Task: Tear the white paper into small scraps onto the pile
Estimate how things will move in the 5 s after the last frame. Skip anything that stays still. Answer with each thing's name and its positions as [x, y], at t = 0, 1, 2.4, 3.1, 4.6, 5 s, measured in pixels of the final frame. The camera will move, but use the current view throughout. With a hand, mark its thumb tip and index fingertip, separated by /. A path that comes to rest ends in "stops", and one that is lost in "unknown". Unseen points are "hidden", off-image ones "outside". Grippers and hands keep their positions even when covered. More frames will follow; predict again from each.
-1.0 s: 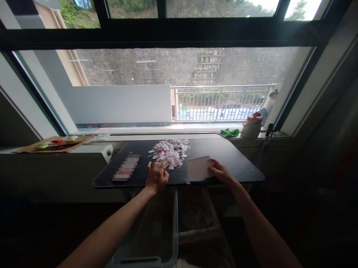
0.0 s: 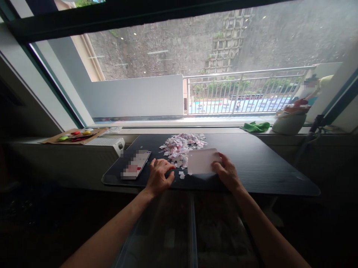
left hand: [172, 173]/[176, 171] [175, 176]/[177, 173] [173, 160]/[173, 165] [171, 165]/[169, 170] [165, 167]/[169, 164] [165, 167]/[169, 163]
right hand: [215, 163]/[213, 154] [220, 162]/[218, 153] [220, 162]/[217, 153] [219, 162]/[217, 153] [209, 160]/[208, 151] [207, 159]/[206, 150]

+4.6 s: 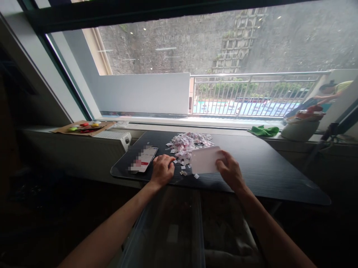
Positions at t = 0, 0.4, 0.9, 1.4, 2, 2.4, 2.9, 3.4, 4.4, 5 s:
white paper card: [206, 160] [204, 159] [220, 162] [225, 162] [221, 168] [222, 170] [223, 171] [219, 170] [224, 166] [220, 171]
left hand: [171, 163]/[175, 160] [171, 163]/[176, 160] [171, 164]/[176, 160] [181, 169]/[183, 168] [203, 185]/[202, 185] [204, 188]/[204, 187] [205, 192]/[206, 189] [203, 189]/[204, 188] [190, 180]/[190, 179] [202, 185]/[202, 188]
right hand: [216, 159]/[216, 151] [214, 158]/[213, 150] [232, 162]/[229, 153] [237, 163]/[236, 157] [233, 169]/[229, 162] [233, 169]/[228, 162] [235, 170]/[229, 163] [232, 170]/[227, 163] [236, 167]/[233, 159] [232, 171]/[229, 165]

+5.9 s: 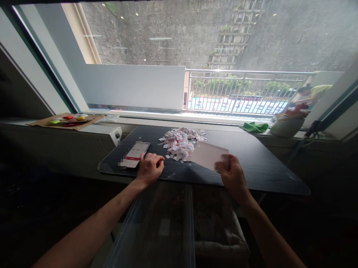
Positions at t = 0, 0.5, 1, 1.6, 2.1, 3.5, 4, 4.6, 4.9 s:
white paper card: [210, 156] [204, 156] [199, 163] [207, 158] [207, 158] [192, 171] [195, 153] [191, 155] [188, 155]
left hand: [162, 162]/[164, 162] [161, 162]/[164, 162] [161, 162]/[164, 163] [175, 167]/[175, 171] [170, 157]/[170, 160] [164, 163]/[168, 163] stops
right hand: [217, 163]/[220, 156] [213, 161]/[216, 155] [210, 168]/[212, 161] [214, 163]/[217, 157] [214, 162]/[217, 157] [205, 175]/[203, 168] [206, 159]/[205, 151] [202, 158]/[202, 150] [198, 158]/[198, 150]

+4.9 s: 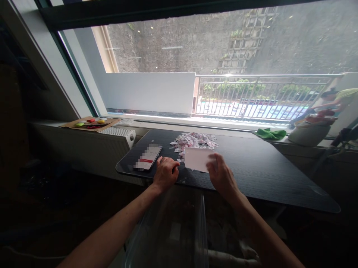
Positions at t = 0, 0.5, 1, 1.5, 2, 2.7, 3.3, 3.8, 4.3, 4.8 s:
white paper card: [200, 159] [201, 160] [200, 162] [207, 165] [201, 169] [203, 173] [201, 171] [223, 164] [223, 167] [228, 165]
left hand: [176, 167]/[179, 167] [176, 167]/[179, 166] [175, 167]/[179, 167] [174, 165]/[178, 165] [169, 170]/[174, 167] [174, 178]/[176, 174] [173, 177]/[177, 173] [185, 167]/[187, 166] [185, 169]/[187, 167] [188, 167]/[187, 167]
right hand: [211, 163]/[210, 155] [212, 165]/[212, 156] [213, 168]/[212, 159] [214, 171]/[215, 163] [210, 174]/[211, 168] [216, 177]/[215, 170] [212, 177]/[212, 170] [234, 170]/[236, 162] [237, 172]/[237, 163] [237, 169]/[239, 163]

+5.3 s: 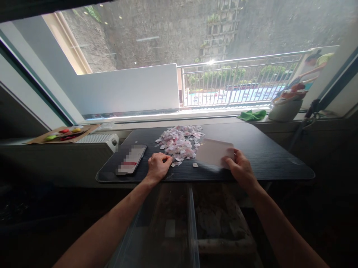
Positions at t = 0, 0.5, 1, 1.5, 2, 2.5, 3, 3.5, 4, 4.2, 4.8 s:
white paper card: [215, 153] [215, 153] [214, 154] [210, 157] [210, 159] [211, 159] [214, 161] [215, 160] [214, 156] [199, 150] [196, 155]
left hand: [170, 158]/[171, 161] [171, 154]/[169, 158] [189, 165]/[185, 171] [181, 167]/[185, 167] [174, 165]/[178, 165] [168, 162]/[172, 157] [168, 162]/[172, 157] [168, 162]/[172, 157] [168, 161]/[171, 156] stops
right hand: [223, 156]/[225, 150] [223, 156]/[224, 150] [224, 157]/[225, 150] [221, 159]/[220, 153] [220, 159]/[219, 154] [220, 160]/[217, 155] [223, 162]/[221, 157] [225, 162]/[222, 157] [223, 158]/[222, 153] [208, 154]/[209, 147] [207, 157]/[206, 149]

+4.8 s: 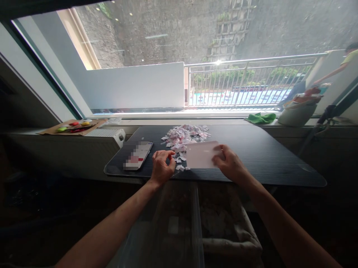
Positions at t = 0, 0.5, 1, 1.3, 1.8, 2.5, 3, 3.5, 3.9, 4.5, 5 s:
white paper card: [202, 155] [205, 155] [201, 155] [205, 154] [192, 152] [215, 156] [214, 156] [217, 159] [219, 162] [214, 157] [221, 163]
left hand: [172, 159]/[175, 156] [173, 160]/[176, 158] [173, 161]/[176, 159] [173, 161]/[176, 159] [172, 158]/[175, 156] [173, 160]/[176, 157] [185, 177]/[186, 174] [197, 176]/[200, 177] [182, 160]/[185, 157] [174, 159]/[177, 153] [175, 159]/[177, 153]
right hand: [213, 157]/[213, 150] [216, 159]/[215, 151] [215, 158]/[212, 150] [217, 158]/[214, 149] [206, 154]/[202, 146] [228, 157]/[226, 150] [224, 158]/[224, 152] [227, 162]/[225, 156] [229, 164]/[226, 157] [223, 159]/[221, 152] [232, 164]/[229, 157]

